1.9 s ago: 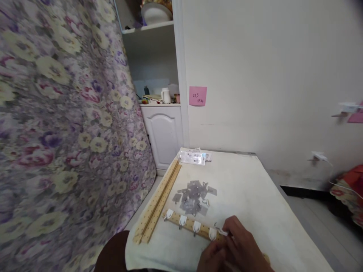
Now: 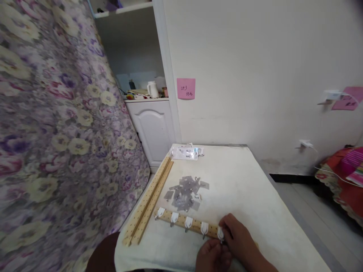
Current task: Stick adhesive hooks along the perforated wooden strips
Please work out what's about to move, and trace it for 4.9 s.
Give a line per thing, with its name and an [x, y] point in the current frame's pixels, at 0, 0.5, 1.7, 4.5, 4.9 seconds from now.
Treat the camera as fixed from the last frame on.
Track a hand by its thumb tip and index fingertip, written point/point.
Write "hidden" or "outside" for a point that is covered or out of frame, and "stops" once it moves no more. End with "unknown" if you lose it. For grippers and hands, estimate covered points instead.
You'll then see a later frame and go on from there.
white adhesive hook: [196, 196] [196, 196] [196, 196] [247, 239] [250, 246]
left hand: [222, 241]/[220, 244] [222, 242]/[219, 242] [224, 246]/[220, 245] [247, 269]/[244, 265] [251, 253]/[248, 255]
right hand: [227, 229]/[222, 229] [228, 230]/[224, 230] [222, 234]/[223, 228] [246, 230]/[247, 232] [248, 237]/[245, 237]

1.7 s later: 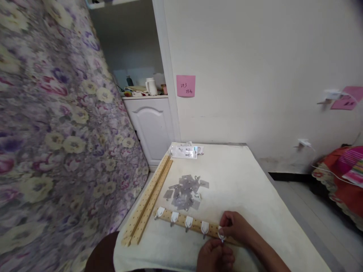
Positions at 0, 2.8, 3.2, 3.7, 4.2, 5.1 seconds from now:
white adhesive hook: [195, 195] [247, 238] [248, 244] [245, 243] [248, 251] [245, 244]
left hand: [224, 245]/[220, 244] [248, 268]/[244, 264] [252, 253]/[248, 254] [253, 251]/[250, 251] [254, 256]/[249, 256] [253, 251]/[252, 258]
right hand: [222, 233]/[223, 228] [246, 229]/[247, 231] [249, 236]/[246, 237] [244, 233]/[243, 234] [254, 264]/[246, 255] [250, 247]/[250, 245]

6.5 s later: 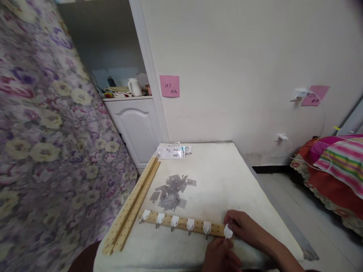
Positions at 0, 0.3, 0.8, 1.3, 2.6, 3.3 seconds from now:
right hand: [232, 226]/[227, 228] [231, 225]/[225, 227] [229, 226]/[222, 227] [233, 218]/[228, 219] [227, 228]/[227, 228] [226, 229]/[226, 228]

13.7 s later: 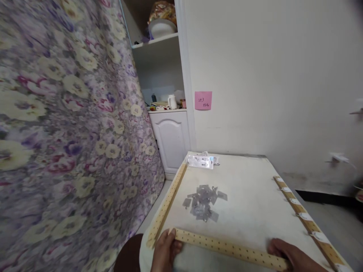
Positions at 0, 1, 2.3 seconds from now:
plain perforated wooden strip: [228, 249] [230, 241] [233, 243]
left hand: [177, 229]/[176, 234] [181, 232]/[182, 220] [182, 230]/[183, 227]
right hand: outside/[277, 262] outside/[285, 258] outside/[286, 256]

